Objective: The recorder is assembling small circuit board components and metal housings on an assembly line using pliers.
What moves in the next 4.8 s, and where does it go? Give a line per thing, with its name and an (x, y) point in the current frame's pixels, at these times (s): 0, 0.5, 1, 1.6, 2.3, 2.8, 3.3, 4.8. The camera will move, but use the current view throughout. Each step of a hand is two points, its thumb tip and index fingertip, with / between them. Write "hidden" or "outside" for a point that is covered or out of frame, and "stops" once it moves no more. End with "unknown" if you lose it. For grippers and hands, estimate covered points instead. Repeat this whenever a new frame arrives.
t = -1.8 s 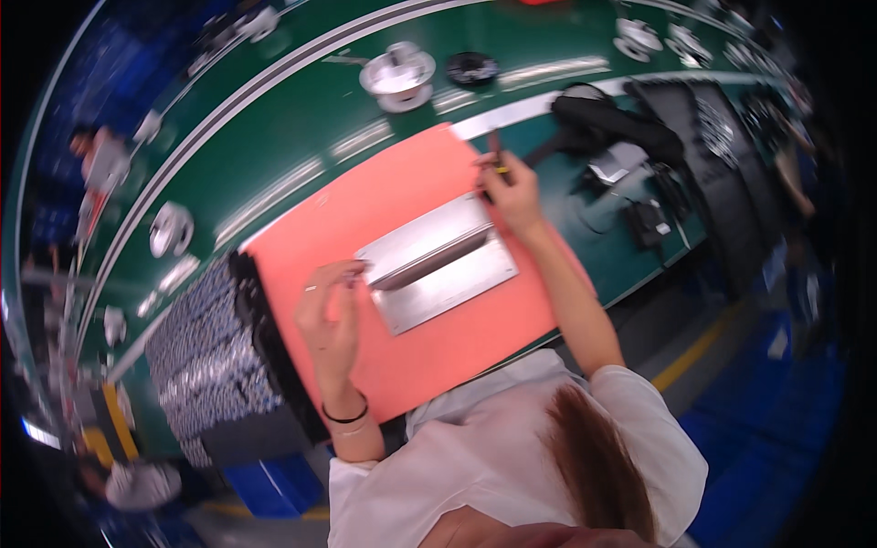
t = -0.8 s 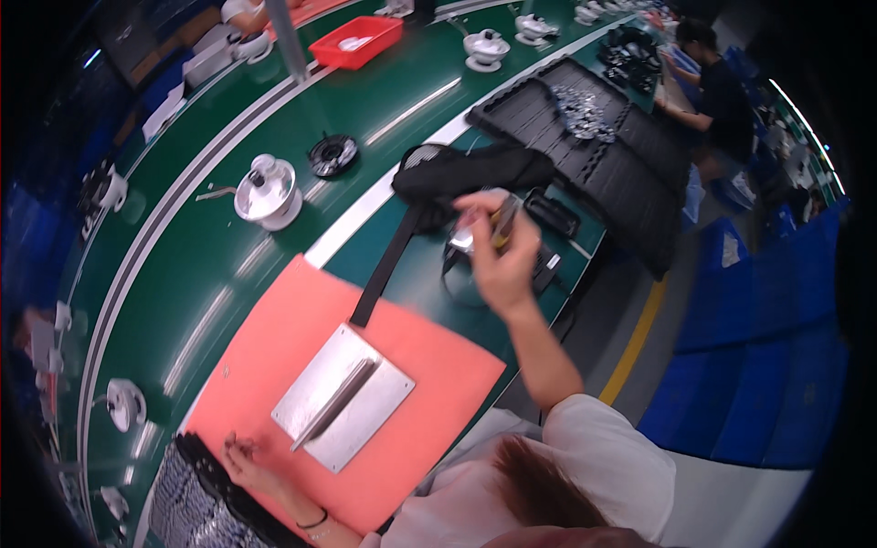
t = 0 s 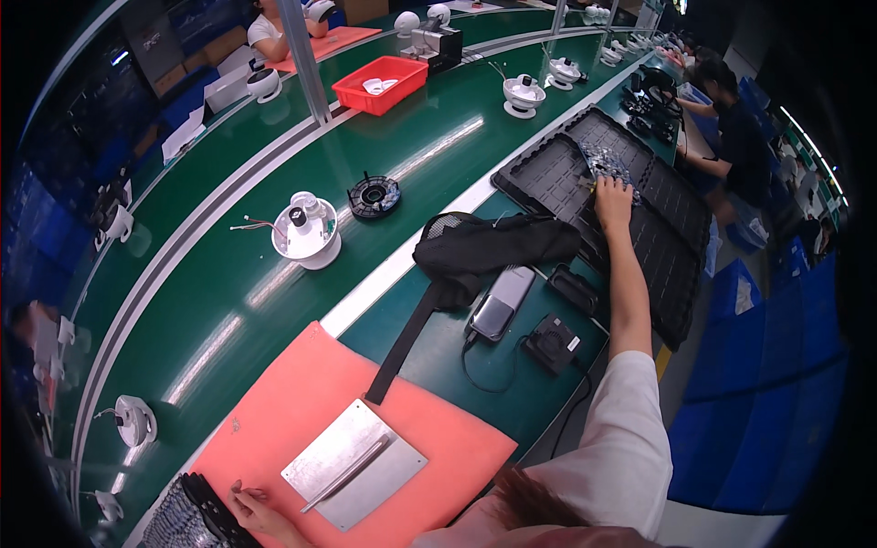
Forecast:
yellow and black cutting pliers: (555, 223) (568, 166) outside (372, 507) (370, 452) (361, 456) (368, 451) (356, 443)
blue six-ring circuit board panel: (608, 170) (520, 281) (254, 521) (302, 525) (314, 524) (305, 519) stops
left hand: (234, 489)/(236, 479) (211, 507)/(215, 492) (240, 544)/(224, 514) (267, 526)/(255, 508) (273, 470)/(268, 469) (271, 478)/(268, 478) (255, 497)/(253, 492) outside
right hand: (604, 187)/(604, 179) (584, 170)/(576, 134) outside (351, 488)/(335, 489) (373, 440)/(356, 431) (366, 445)/(354, 435) (370, 444)/(354, 436) (358, 435)/(341, 427)

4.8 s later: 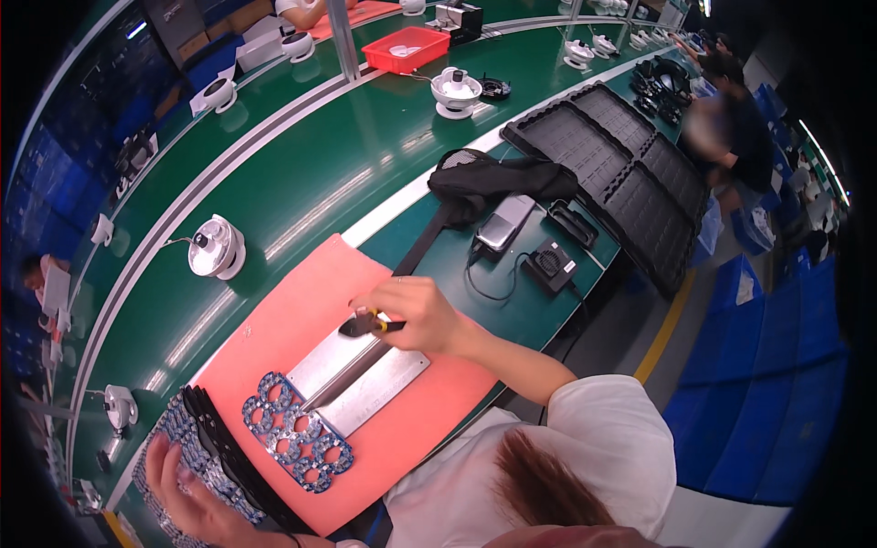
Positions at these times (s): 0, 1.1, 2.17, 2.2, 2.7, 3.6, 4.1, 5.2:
yellow and black cutting pliers: (371, 325) (339, 147) (259, 164) (258, 161) (377, 257) (407, 270) (420, 273) (386, 343)
left hand: (179, 468)/(170, 448) (229, 228)/(224, 218) (224, 190)/(224, 191) (216, 193)/(217, 195) outside outside (357, 516)/(357, 505) (269, 391)/(266, 390)
right hand: (374, 321)/(361, 304) (336, 160)/(340, 150) (265, 152)/(265, 148) (269, 146)/(268, 142) (389, 237)/(372, 222) (392, 274)/(388, 262) (405, 272)/(399, 264) (396, 332)/(383, 320)

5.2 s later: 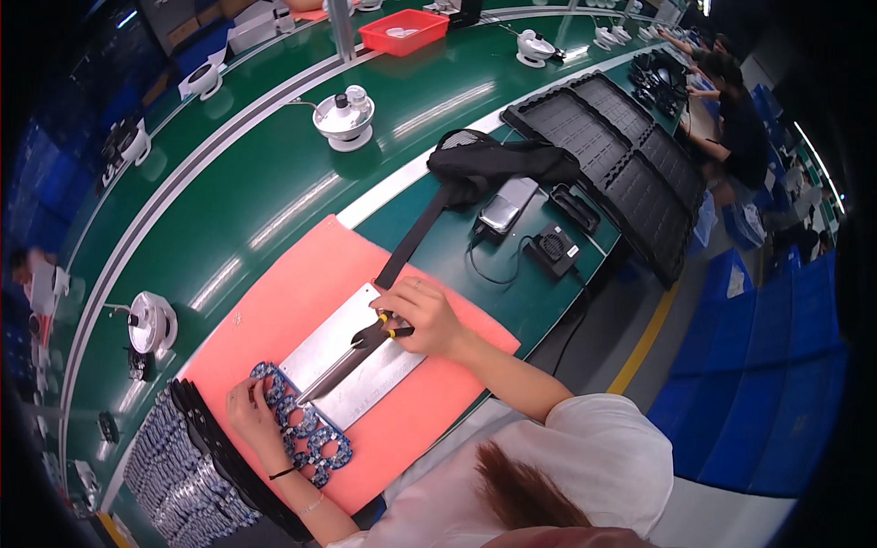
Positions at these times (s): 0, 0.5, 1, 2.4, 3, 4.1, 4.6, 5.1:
yellow and black cutting pliers: (381, 330) (373, 335) (376, 329) (411, 293) (388, 317) (384, 327) (390, 320) (343, 139)
left hand: (257, 383)/(254, 383) (252, 381)/(250, 380) (267, 465)/(268, 468) (303, 400)/(295, 394) (299, 410)/(292, 407) (301, 500)/(297, 497) outside (148, 522)/(126, 507)
right hand: (391, 318)/(378, 305) (383, 323)/(375, 308) (385, 321)/(376, 305) (404, 294)/(387, 283) (395, 310)/(382, 295) (390, 317)/(378, 303) (388, 312)/(375, 299) (359, 145)/(341, 128)

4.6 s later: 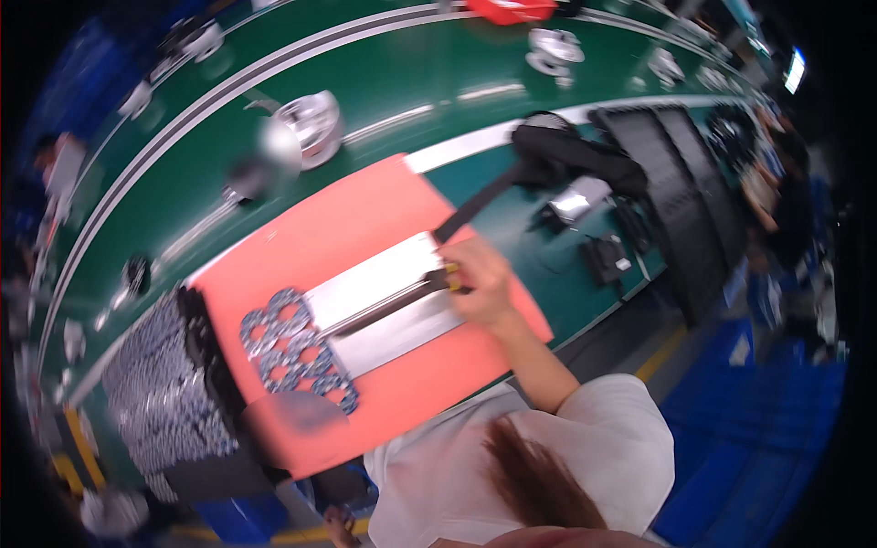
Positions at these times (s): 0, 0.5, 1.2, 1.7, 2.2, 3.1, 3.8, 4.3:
yellow and black cutting pliers: (447, 278) (459, 86) (363, 73) (370, 74) (388, 57) (382, 268) (385, 316) (402, 307)
left hand: (332, 504)/(334, 503) (125, 441)/(102, 417) (334, 93)/(331, 92) (354, 82)/(353, 80) (340, 92)/(337, 93) (198, 526)/(199, 518) (231, 473)/(219, 456) (335, 384)/(321, 362)
right hand: (446, 269)/(440, 253) (473, 97)/(462, 75) (385, 58)/(360, 49) (387, 56)/(368, 55) (404, 45)/(396, 40) (419, 240)/(417, 228) (413, 305)/(417, 289) (418, 297)/(423, 276)

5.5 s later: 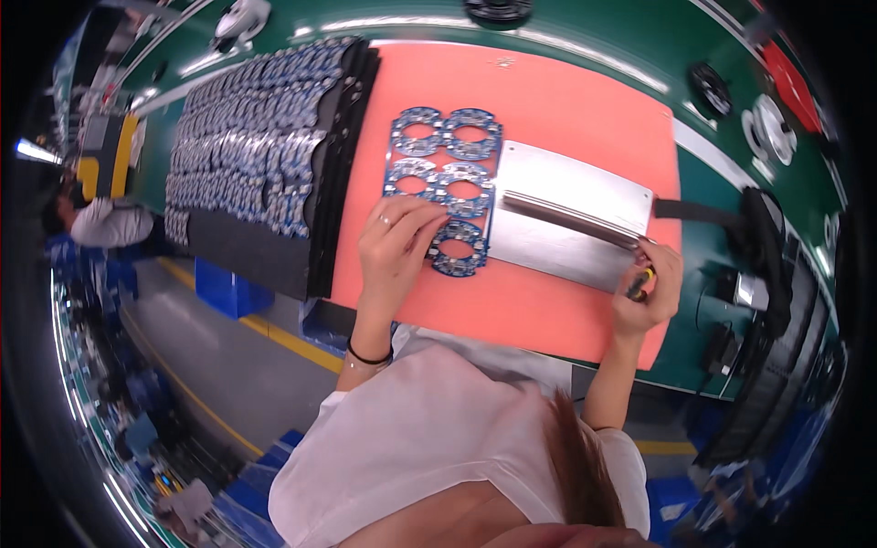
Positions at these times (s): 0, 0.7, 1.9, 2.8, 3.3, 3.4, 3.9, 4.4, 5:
yellow and black cutting pliers: (643, 282) (638, 282) (649, 280) (643, 276) (640, 278) (635, 280) (633, 280) (631, 280) (624, 274)
left hand: (436, 221)/(437, 210) (461, 176)/(457, 171) (380, 301)/(382, 298) (414, 120)/(411, 112) (412, 111)/(408, 105) (412, 113)/(409, 106) (429, 120)/(434, 112) (445, 128)/(443, 122) (443, 125)/(443, 118)

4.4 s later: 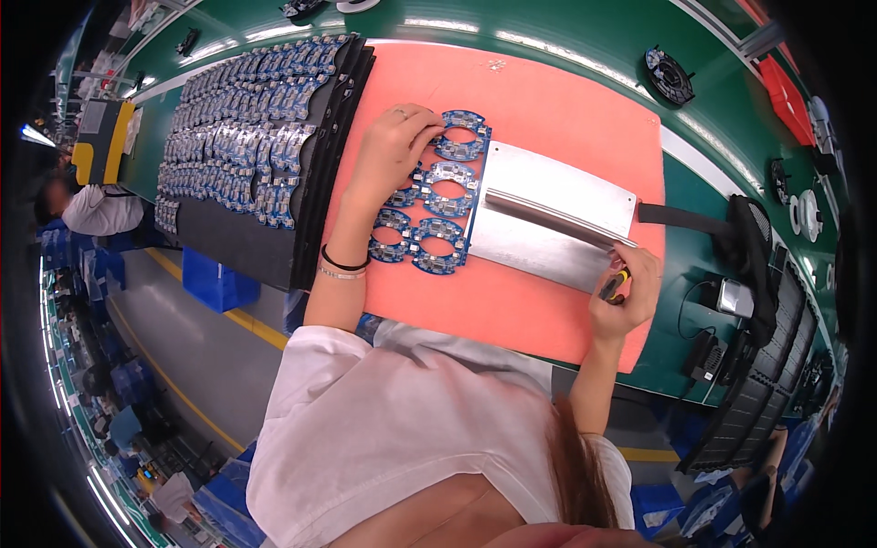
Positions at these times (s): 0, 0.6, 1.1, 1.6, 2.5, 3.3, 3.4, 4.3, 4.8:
yellow and black cutting pliers: (614, 285) (607, 278) (581, 277) (610, 281) (615, 283) stops
left hand: (436, 128)/(435, 122) (435, 125)/(435, 119) (421, 126)/(423, 122) (431, 121)/(433, 116) (261, 242)/(256, 237) (389, 123)/(388, 107) (395, 120)/(389, 116) (417, 127)/(411, 123) (417, 125)/(417, 120)

